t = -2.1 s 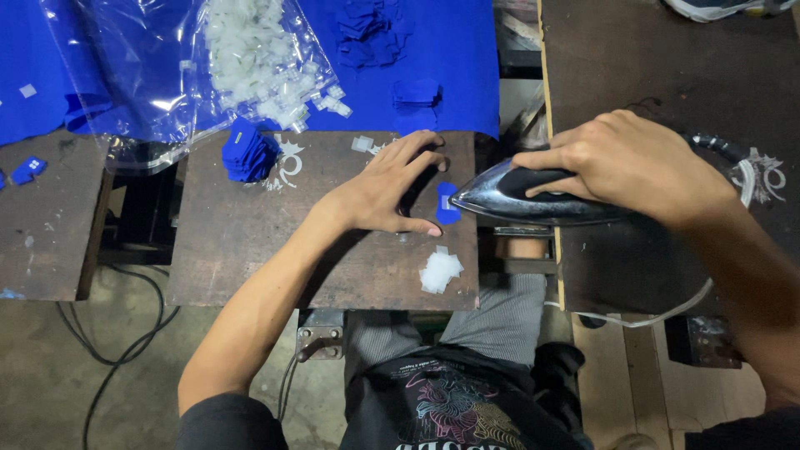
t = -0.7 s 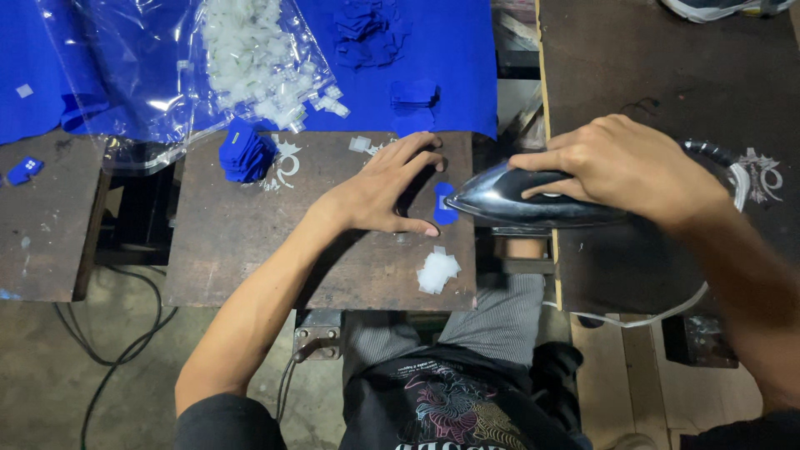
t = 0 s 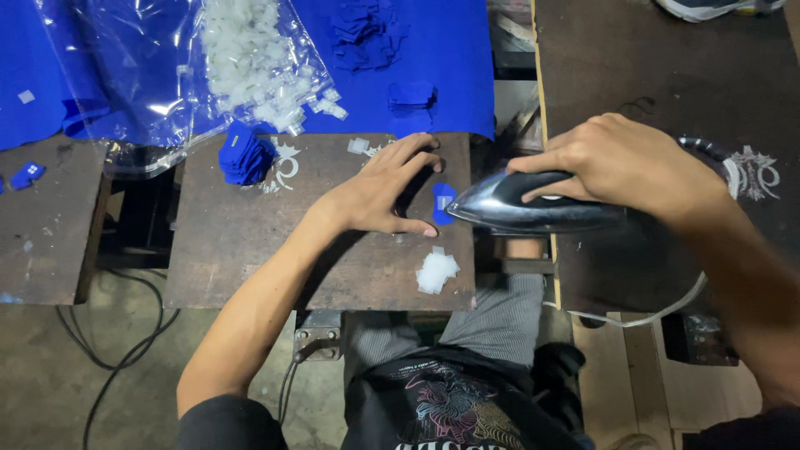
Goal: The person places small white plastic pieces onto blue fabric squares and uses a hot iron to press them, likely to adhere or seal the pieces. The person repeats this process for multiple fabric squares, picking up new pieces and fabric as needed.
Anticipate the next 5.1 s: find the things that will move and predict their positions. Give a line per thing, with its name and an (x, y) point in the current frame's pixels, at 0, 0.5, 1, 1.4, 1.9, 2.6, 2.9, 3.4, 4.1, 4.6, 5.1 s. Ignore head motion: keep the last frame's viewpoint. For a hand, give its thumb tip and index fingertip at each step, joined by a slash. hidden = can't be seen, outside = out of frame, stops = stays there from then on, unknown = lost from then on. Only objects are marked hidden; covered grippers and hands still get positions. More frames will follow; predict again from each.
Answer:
black electric iron: (562, 200) (623, 82) (634, 94) (646, 109) stops
small blue fabric piece: (444, 204) (444, 204) (444, 204) (444, 204) (445, 206) (458, 194) (460, 193) (456, 193) (444, 180) (437, 173) (256, 120)
small translucent white plastic piece: (444, 202) (444, 202) (444, 202) (444, 202) (446, 204) (458, 196) (460, 193) (462, 188) (441, 251) stops
left hand: (434, 238)/(439, 170) (435, 238)/(441, 165) (443, 232)/(437, 179) (444, 228)/(439, 184) (439, 231)/(438, 196) (452, 211)/(460, 165) (450, 205)/(461, 159) (447, 205)/(458, 160) (434, 186)/(442, 175) (428, 179)/(433, 166) (251, 123)/(244, 109)
right hand: (530, 199)/(508, 169) (643, 47)/(687, 64) (666, 94)/(672, 106) (695, 117)/(696, 105) (490, 193)/(489, 173) (467, 194)/(482, 179) (464, 195)/(464, 182) (472, 192)/(463, 183) (465, 259)/(451, 257) (470, 235)/(455, 238) (470, 226)/(447, 220)

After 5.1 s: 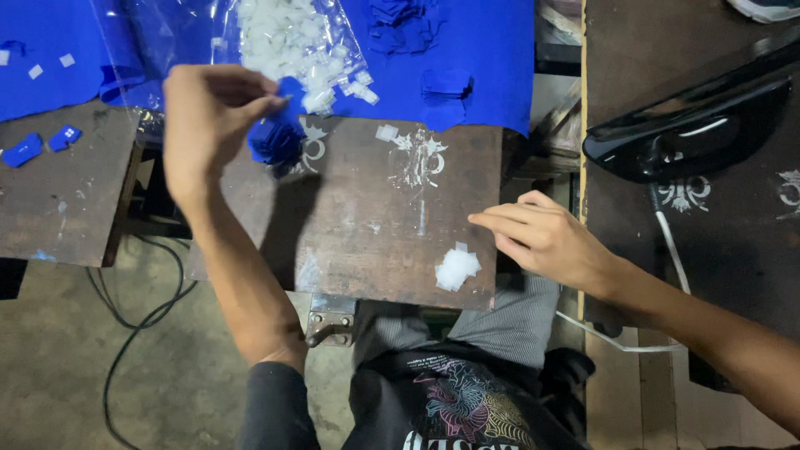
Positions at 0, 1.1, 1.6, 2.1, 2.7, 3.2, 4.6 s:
small blue fabric piece: (286, 100) (267, 118) hidden hidden hidden hidden hidden
left hand: (282, 103)/(276, 88) (258, 114)/(249, 101) (328, 103)/(330, 97) (328, 106)/(330, 97) (319, 99)/(324, 82) (318, 99)/(320, 83) (340, 113)/(352, 75)

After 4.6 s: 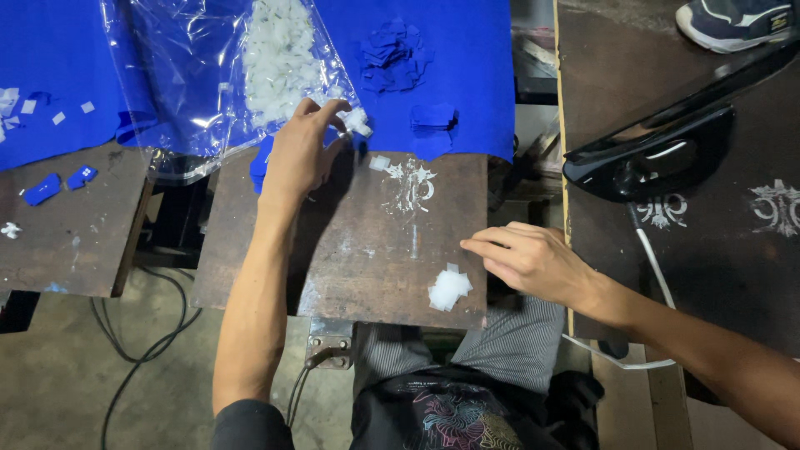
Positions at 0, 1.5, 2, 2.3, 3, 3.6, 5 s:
small translucent white plastic piece: (342, 116) (399, 184) (389, 180) (396, 172) (405, 167) (401, 164) (450, 213)
small blue fabric piece: hidden (431, 148) (425, 155) (425, 157) (440, 199) (453, 224) (455, 224)
left hand: (337, 147)/(347, 113) (400, 199)/(406, 181) (388, 192)/(398, 173) (397, 183)/(419, 161) (391, 173)/(431, 141) (396, 177)/(427, 131) (451, 229)/(462, 173)
right hand: (486, 250)/(473, 250) (454, 187)/(445, 178) (438, 165)/(431, 156) (436, 166)/(432, 158) (455, 203)/(446, 200) (463, 233)/(446, 229) (469, 214)/(463, 208)

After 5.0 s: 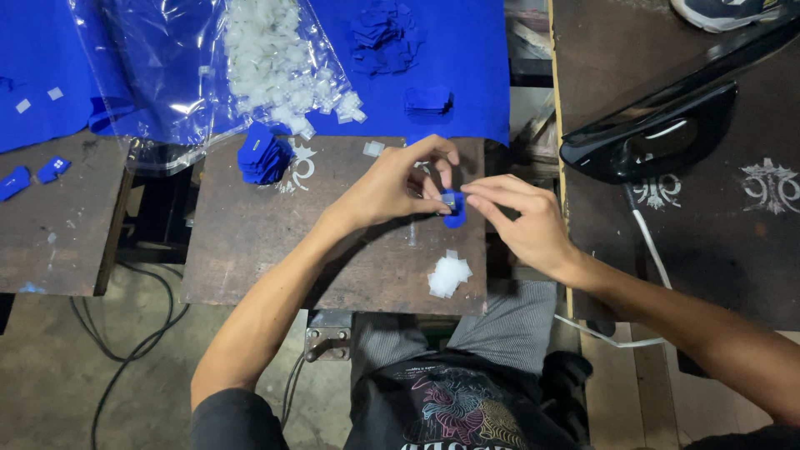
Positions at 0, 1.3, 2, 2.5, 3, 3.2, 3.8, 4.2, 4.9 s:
left hand: (450, 215)/(461, 157) (462, 206)/(455, 167) (449, 224)/(456, 192) (447, 230)/(448, 196) stops
right hand: (469, 199)/(462, 192) (468, 204)/(465, 198) (460, 213)/(459, 205) (458, 213)/(457, 209) (459, 210)/(456, 209) stops

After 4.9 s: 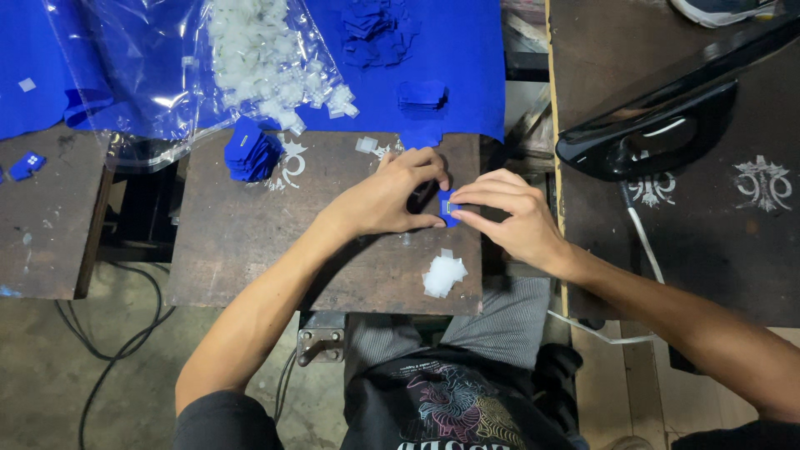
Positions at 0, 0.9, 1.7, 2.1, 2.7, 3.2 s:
black electric iron: (656, 117) (656, 117) (657, 116) (666, 104) (571, 193) (561, 200)
left hand: (442, 230)/(441, 193) (440, 232)/(441, 190) (435, 235)/(438, 178) (432, 237)/(432, 173) (429, 237)/(406, 177) (429, 237)/(405, 179)
right hand: (453, 211)/(450, 202) (535, 159)/(519, 156) (707, 137)/(729, 132) (720, 90)/(738, 84) (551, 191)/(524, 151) (537, 199)/(514, 165)

